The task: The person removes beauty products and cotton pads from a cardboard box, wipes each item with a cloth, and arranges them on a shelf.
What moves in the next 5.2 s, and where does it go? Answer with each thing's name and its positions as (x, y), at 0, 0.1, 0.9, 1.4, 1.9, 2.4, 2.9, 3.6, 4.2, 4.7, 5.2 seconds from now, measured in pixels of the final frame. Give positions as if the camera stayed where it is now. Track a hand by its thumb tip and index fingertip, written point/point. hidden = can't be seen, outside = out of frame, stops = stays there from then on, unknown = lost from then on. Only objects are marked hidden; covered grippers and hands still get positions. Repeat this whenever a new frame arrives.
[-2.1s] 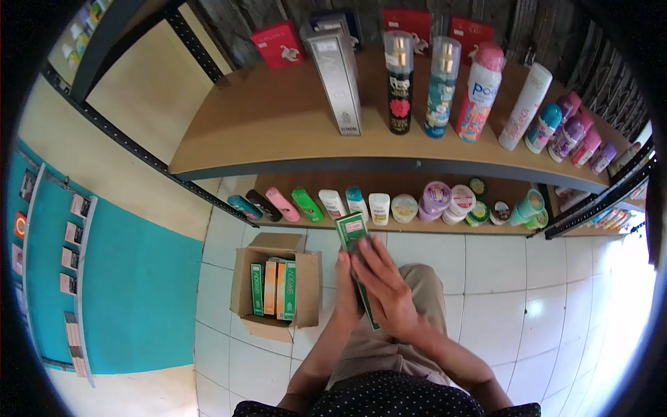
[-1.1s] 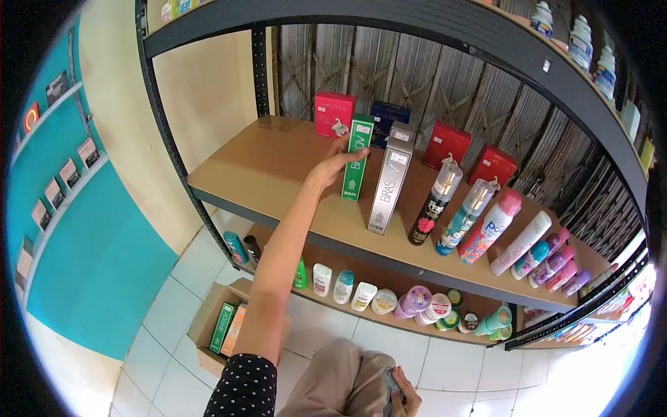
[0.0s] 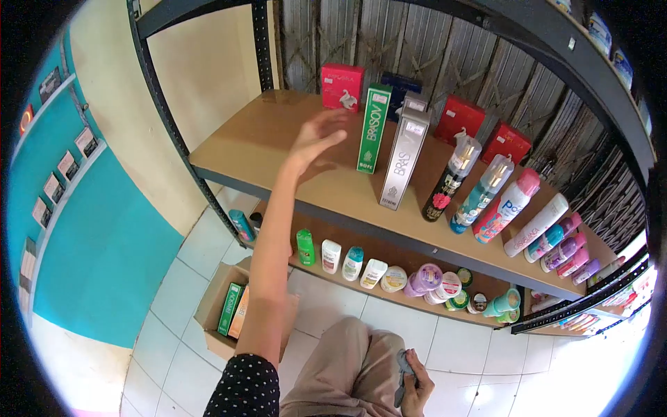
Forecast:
green Brasov perfume box: (267, 319) (267, 319) (267, 319) (261, 311) (261, 308) (365, 319) (377, 303) (337, 169) (371, 145) stops
grey wiping cloth: (403, 373) (404, 375) (395, 372) (399, 372) (396, 370) (361, 336) (374, 324) (413, 352) (422, 355) stops
left hand: (344, 135)/(343, 115) (312, 154)/(308, 132) (270, 321)/(258, 311) (264, 322)/(252, 312) (244, 294)/(259, 297) (335, 312)/(364, 312) (340, 296)/(373, 293) (332, 166)/(327, 145) (369, 140)/(370, 133) (369, 136)/(369, 129) (372, 139)/(363, 127)
right hand: (408, 373)/(407, 357) (407, 375)/(406, 358) (402, 371)/(399, 353) (407, 369)/(405, 351) (411, 359)/(398, 346) (364, 362)/(356, 340) (375, 348)/(370, 328) (422, 344)/(425, 324) (432, 348)/(435, 329) stops

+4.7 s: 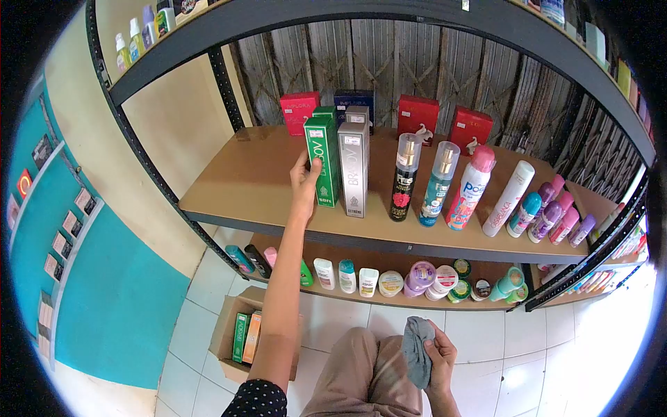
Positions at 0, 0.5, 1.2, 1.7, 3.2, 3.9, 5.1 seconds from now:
green Brasov perfume box: (240, 337) (240, 337) (240, 337) (240, 329) (236, 167) (334, 103) (331, 104)
grey wiping cloth: (417, 350) (417, 350) (419, 349) (418, 352) (394, 367) (418, 349) (415, 352)
left hand: (319, 157)/(322, 150) (323, 158)/(316, 149) (255, 336)/(243, 329) (245, 336)/(234, 335) (220, 162)/(237, 158) (326, 116)/(323, 105) (311, 126)/(316, 120)
right hand: (426, 340)/(428, 322) (425, 340)/(427, 323) (427, 340)/(426, 324) (424, 342)/(424, 327) (397, 363)/(396, 345) (422, 340)/(419, 333) (423, 352)/(419, 344)

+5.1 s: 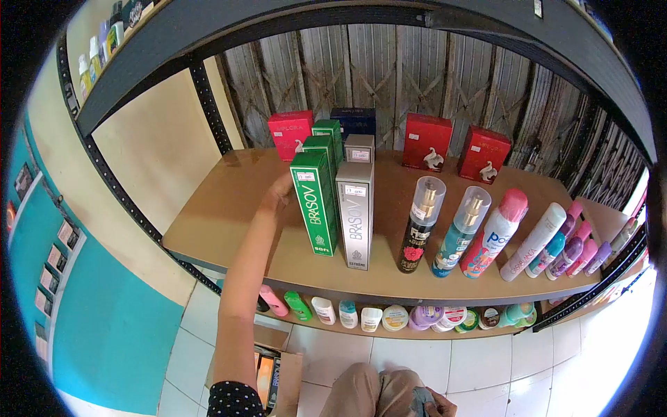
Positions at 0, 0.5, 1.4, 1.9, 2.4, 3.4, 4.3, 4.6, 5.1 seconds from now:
orange Brasov perfume box: (265, 379) (265, 379) (241, 378) (343, 413) outside (323, 357) (268, 202) (267, 203) (262, 217)
grey wiping cloth: (422, 401) (431, 411) outside (387, 406) outside (376, 403) (402, 414) (402, 416) (408, 413)
left hand: (303, 156)/(309, 148) (193, 244)/(190, 233) (242, 370)/(241, 365) (327, 412)/(361, 398) outside (325, 372)/(316, 341) (264, 208)/(267, 183) (266, 213)/(267, 187) (241, 222)/(200, 204)
right hand: (431, 402)/(427, 392) (434, 405)/(434, 394) (425, 414)/(423, 400) (396, 399)/(392, 378) (402, 416)/(398, 403) (359, 415)/(368, 388) (392, 402)/(392, 396) (394, 402)/(394, 397) (400, 399)/(399, 395)

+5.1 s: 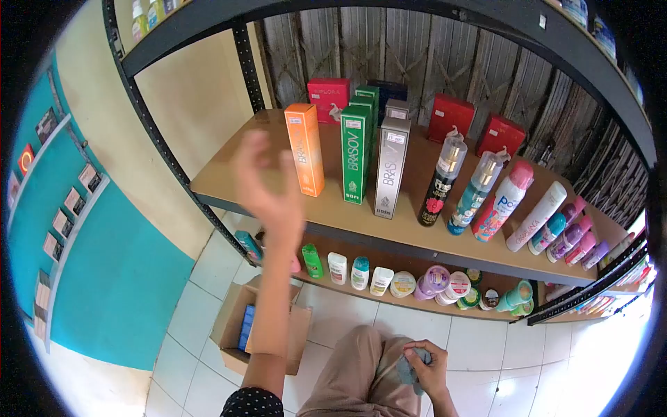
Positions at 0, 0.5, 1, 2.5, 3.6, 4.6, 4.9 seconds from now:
grey wiping cloth: (414, 367) (418, 373) (418, 373) (427, 370) stops
left hand: (296, 150)/(261, 131) (361, 175)/(338, 146) (361, 183)/(338, 154) (373, 118)/(349, 103) (376, 104)/(355, 88) (346, 37)/(339, 40) (299, 151)/(295, 143)
right hand: (408, 351)/(406, 348) (415, 356)/(413, 352) (414, 356)/(413, 352) (423, 352)/(422, 349) (429, 344)/(426, 339) (429, 349)/(427, 346) (441, 351)/(430, 341)

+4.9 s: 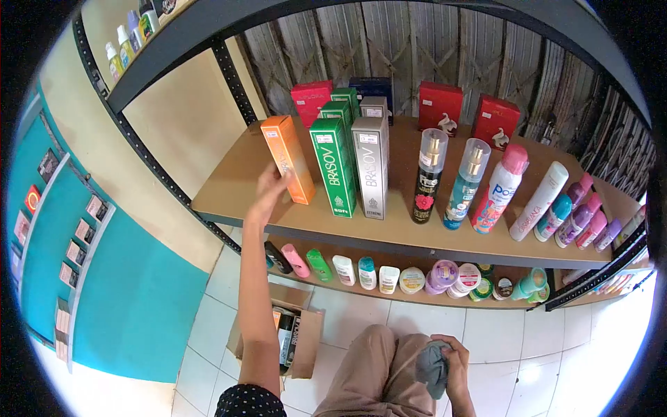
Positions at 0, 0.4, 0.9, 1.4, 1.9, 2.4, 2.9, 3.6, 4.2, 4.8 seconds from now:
orange Brasov perfume box: (289, 160) (263, 188) (374, 281) (272, 230) (294, 173) (294, 174) (309, 137) (309, 151) stops
orange Brasov perfume box: (272, 334) (272, 334) (272, 334) hidden hidden hidden hidden hidden (273, 325) (234, 325)
grey wiping cloth: (432, 366) (429, 368) (382, 300) (412, 356) (429, 363) (433, 365) (441, 362) (444, 359) (438, 364) (425, 367)
left hand: (282, 162)/(280, 154) (256, 199)/(270, 191) (359, 337)/(366, 312) (275, 243)/(278, 220) (301, 180)/(298, 164) (303, 187)/(299, 164) (318, 153)/(313, 131) (278, 166)/(268, 146) (276, 338)/(266, 334) (228, 327)/(238, 319)
right hand: (444, 351)/(433, 340) (440, 357)/(442, 340) (366, 340)/(359, 315) (427, 349)/(423, 331) (445, 355)/(443, 337) (451, 356)/(449, 338) (457, 352)/(456, 335) (459, 350)/(458, 333) (453, 352)/(451, 336) (442, 352)/(436, 335)

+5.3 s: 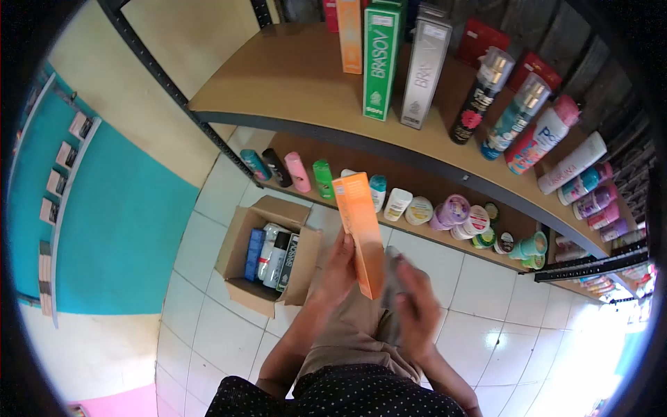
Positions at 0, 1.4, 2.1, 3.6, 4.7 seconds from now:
orange Brasov perfume box: (350, 34) (350, 34) (350, 34) (353, 9) hidden
orange Brasov perfume box: (361, 235) (345, 51) (342, 59) stops
grey wiping cloth: (393, 287) (435, 293) (439, 294) (441, 290) (438, 297)
left hand: (339, 232)/(359, 220) (341, 48)/(342, 38) (308, 47)/(315, 40) (348, 55)/(344, 48) (294, 267)/(285, 259)
right hand: (401, 302)/(398, 269) (445, 291)/(441, 272) (448, 292)/(445, 274) (449, 289)/(447, 270) (449, 294)/(446, 276)

